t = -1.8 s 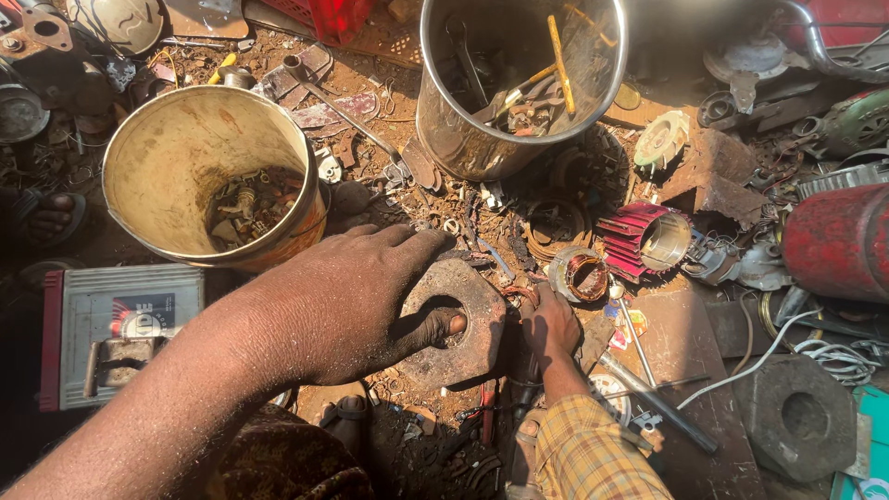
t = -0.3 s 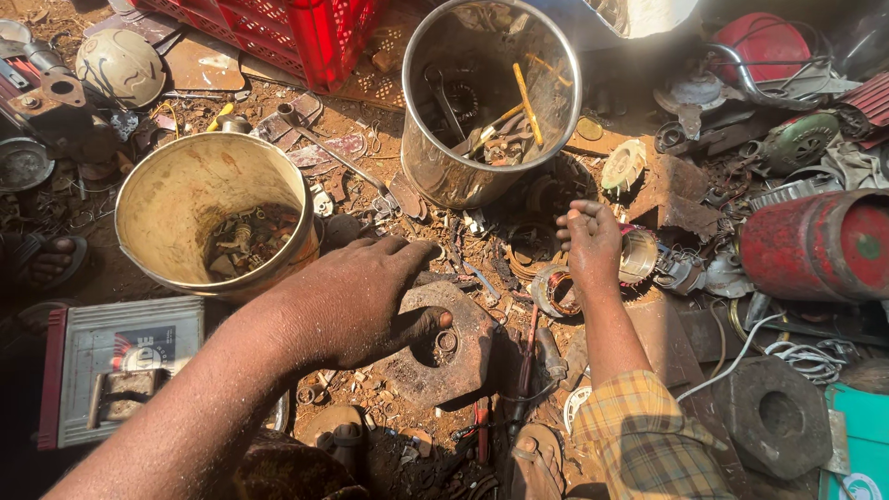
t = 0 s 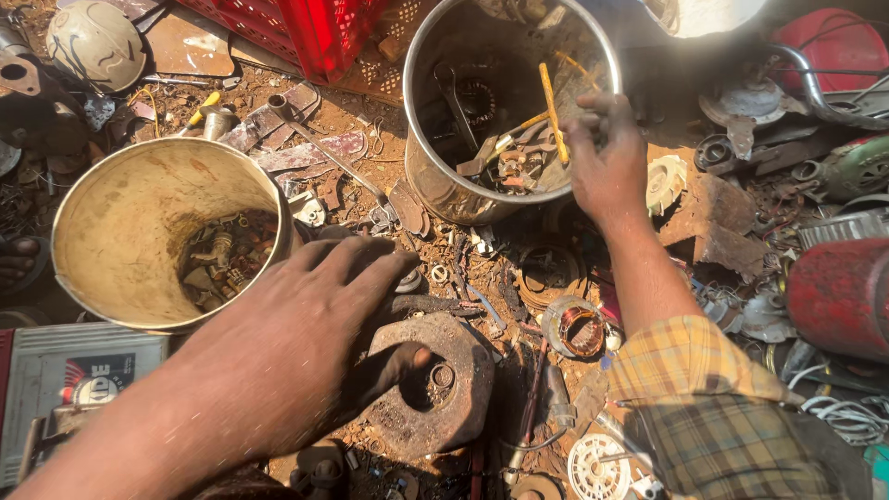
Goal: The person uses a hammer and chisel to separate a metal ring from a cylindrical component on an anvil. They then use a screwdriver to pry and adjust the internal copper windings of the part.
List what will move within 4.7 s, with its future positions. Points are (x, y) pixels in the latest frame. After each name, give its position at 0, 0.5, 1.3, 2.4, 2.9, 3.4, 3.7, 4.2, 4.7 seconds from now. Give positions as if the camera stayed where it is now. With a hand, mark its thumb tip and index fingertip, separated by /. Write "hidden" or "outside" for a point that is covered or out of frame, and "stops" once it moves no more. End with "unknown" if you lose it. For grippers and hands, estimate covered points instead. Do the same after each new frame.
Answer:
left hand: (414, 357)/(396, 254) (317, 353)/(333, 275) (250, 387)/(251, 275) (336, 303)/(277, 196) (390, 309)/(347, 199) (408, 298)/(362, 203) (401, 300)/(360, 210) (387, 300)/(347, 210) (383, 296)/(340, 211)
right hand: (571, 125)/(580, 106) (506, 105)/(517, 95) (490, 95)/(514, 79) (576, 368)/(586, 350) (483, 362)/(497, 334) (509, 351)/(507, 348) (579, 339)/(583, 338) (564, 348)/(582, 335) (578, 331)/(579, 329)

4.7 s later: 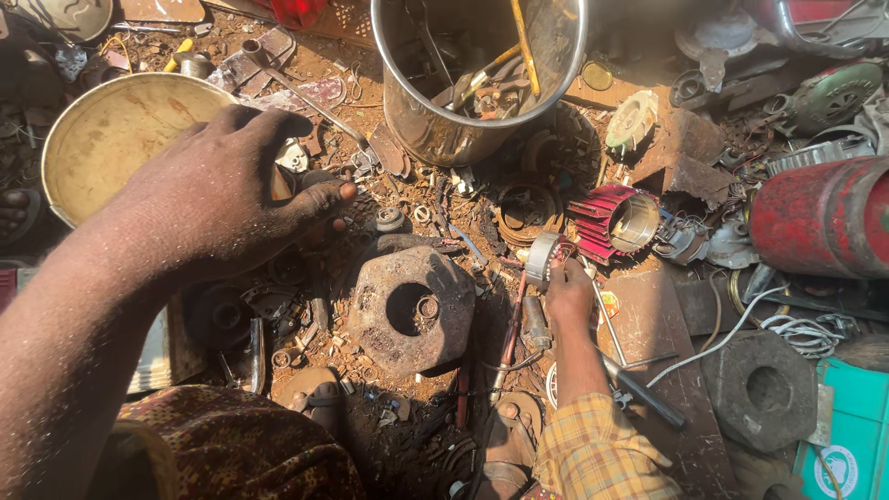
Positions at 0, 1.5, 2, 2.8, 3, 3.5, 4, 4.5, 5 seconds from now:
ring-shaped motor stator with copper windings: (547, 260) (434, 317) (432, 318) (433, 317) (431, 317) (420, 313) (420, 318) stops
red-handled screwdriver: (513, 326) (513, 326) (513, 326) (513, 326) (513, 326) (513, 326) (513, 326) (521, 311) (504, 292)
left hand: (334, 200)/(291, 123) (402, 320)/(428, 273) (400, 315)/(421, 263) (411, 326)/(424, 263) (426, 349)/(419, 263) (421, 349)/(401, 273) (418, 347)/(402, 267) (382, 283)/(372, 260) (496, 299)/(504, 251)
right hand: (552, 264)/(553, 263) (517, 284)/(509, 283) (501, 297)/(497, 295) (477, 309)/(480, 301) (473, 310)/(481, 300) (448, 316)/(456, 294) (475, 316)/(476, 299) (510, 357)/(509, 333) (533, 260)/(524, 257)

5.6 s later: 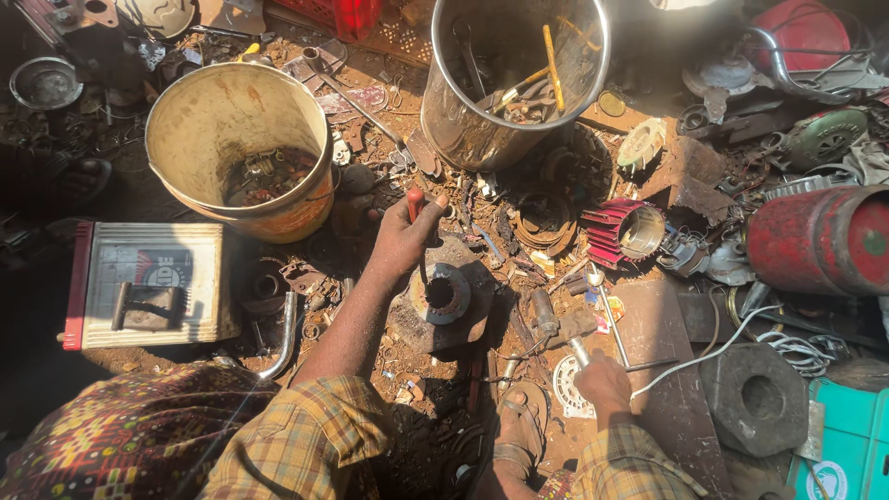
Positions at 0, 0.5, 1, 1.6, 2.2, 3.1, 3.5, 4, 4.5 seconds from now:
red-handled screwdriver: (418, 236) (397, 282) (403, 276) (417, 269) (434, 290) hidden hidden (440, 309) (397, 263)
heavy hammer with steel handle: (583, 358) (589, 405) hidden hidden hidden hidden hidden hidden hidden
left hand: (439, 201)/(436, 217) (420, 231)/(420, 243) (439, 235)/(441, 230) (457, 245)/(450, 240) (468, 273)/(468, 260) (468, 276)/(472, 260) (467, 281)/(472, 270) (477, 291)/(477, 280) (444, 212)/(459, 209)
right hand: (576, 374)/(590, 371) (571, 331)/(572, 336) (807, 450)/(798, 379) (631, 373)/(625, 333) (489, 352)/(504, 366) (470, 354)/(497, 324) (455, 351)/(491, 338) (482, 350)/(491, 335) (597, 328)/(604, 314)

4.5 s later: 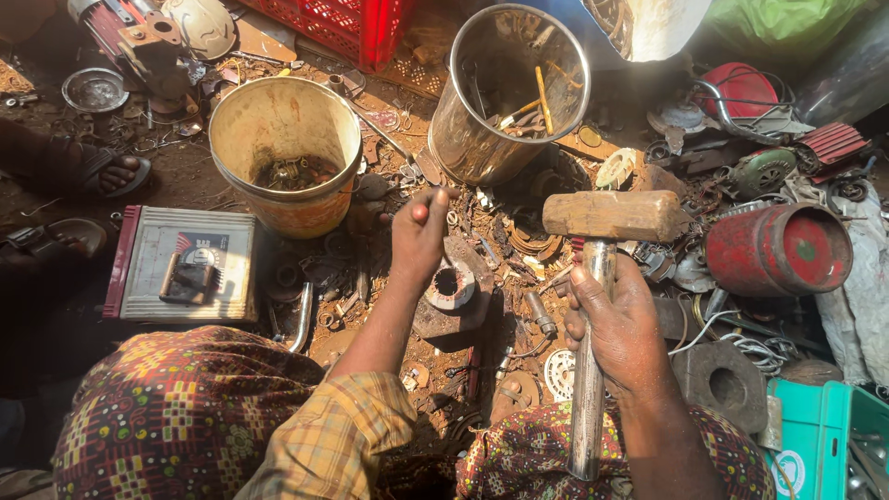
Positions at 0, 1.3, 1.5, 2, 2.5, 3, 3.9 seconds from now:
red-handled screwdriver: (425, 225) (466, 232) (466, 230) (470, 235) (473, 241) (476, 247) (469, 237)
heavy hammer with steel handle: (599, 278) (587, 271) (583, 272) (579, 270) (529, 284) (523, 275) (577, 272)
left hand: (454, 202)/(465, 203) (495, 218)/(500, 214) (495, 219)/(500, 214) (498, 226)/(501, 221) (495, 248)/(500, 233) (491, 250)/(492, 239) (496, 226)/(503, 220)
right hand: (576, 270)/(581, 265) (562, 268)/(567, 265) (557, 269)/(562, 267) (551, 269)/(554, 269) (505, 288)/(528, 285) (499, 273)/(514, 282) (552, 272)/(557, 268)

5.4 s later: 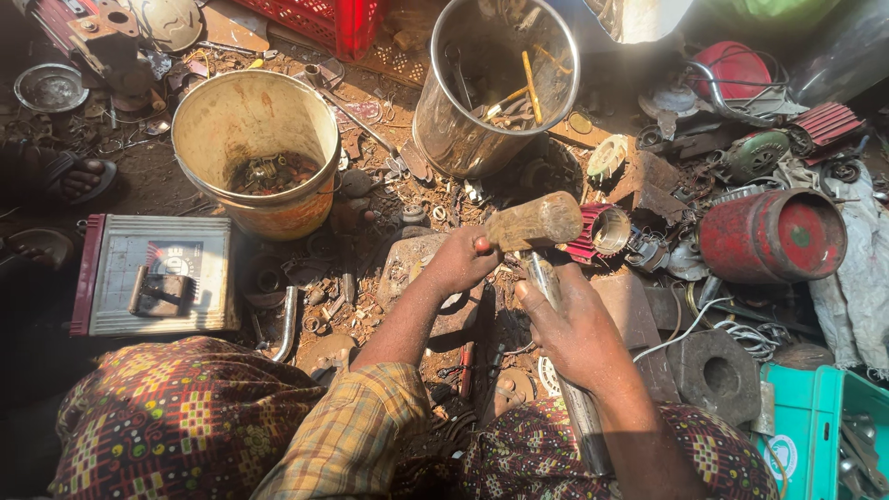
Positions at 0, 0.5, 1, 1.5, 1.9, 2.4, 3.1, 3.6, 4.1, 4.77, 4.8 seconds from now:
red-handled screwdriver: (481, 247) (479, 252) (471, 234) (481, 246) (480, 255) (470, 238) (473, 244) (483, 253) (472, 248) (458, 242) (458, 242)
heavy hammer with steel handle: (545, 281) (528, 285) (571, 281) (578, 279) (545, 290) (551, 285) (570, 280) (555, 277) (529, 295) (571, 285) (570, 284)
left hand: (498, 257)/(496, 249) (497, 263)/(501, 247) (498, 231)/(505, 223) (501, 252)/(511, 247) (502, 263)/(507, 252) (492, 248)/(498, 240) (491, 249)/(502, 248) (500, 262)/(507, 255) (498, 270)/(501, 261) (479, 246)/(489, 243) (479, 246)/(489, 243)
right hand: (517, 285)/(528, 276) (506, 287)/(524, 271) (547, 279)/(550, 270) (556, 285)/(558, 275) (523, 290)/(526, 281) (529, 287)/(532, 279) (548, 285)/(551, 268) (526, 283)/(533, 278) (503, 297)/(509, 285) (546, 286)/(549, 276) (546, 287)/(549, 275)

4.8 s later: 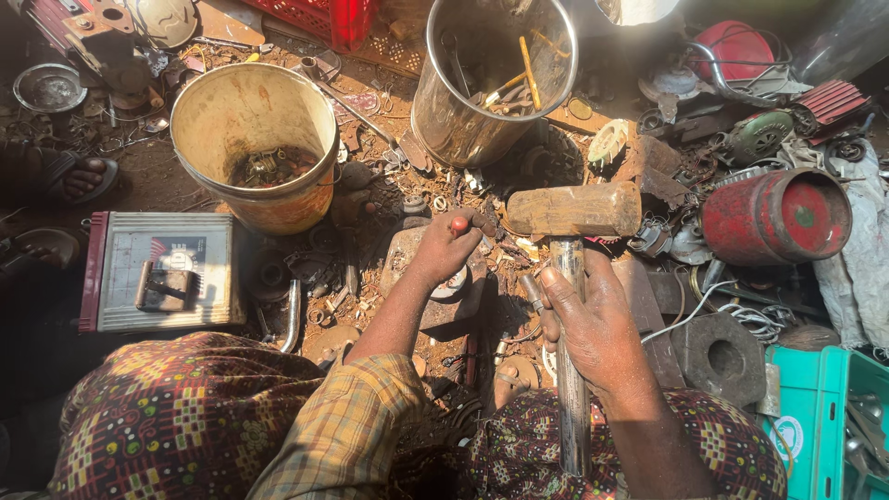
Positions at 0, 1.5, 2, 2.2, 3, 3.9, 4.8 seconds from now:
red-handled screwdriver: (457, 229) hidden (419, 200) (426, 198) (441, 199) (451, 201) (467, 213)
heavy hammer with steel handle: (568, 269) (525, 283) (581, 265) (574, 262) (563, 258) (558, 248) (517, 234)
left hand: (478, 233)/(488, 230) (493, 254)/(496, 235) (439, 171)/(448, 159) (452, 179)/(458, 170) (463, 199)/(476, 194) (471, 206)/(480, 201) (485, 219)/(488, 207)
right hand: (544, 272)/(548, 261) (500, 286)/(507, 280) (559, 260)/(560, 256) (554, 260)/(555, 253) (543, 259)/(550, 256) (536, 253)/(544, 245) (487, 238)/(498, 223)

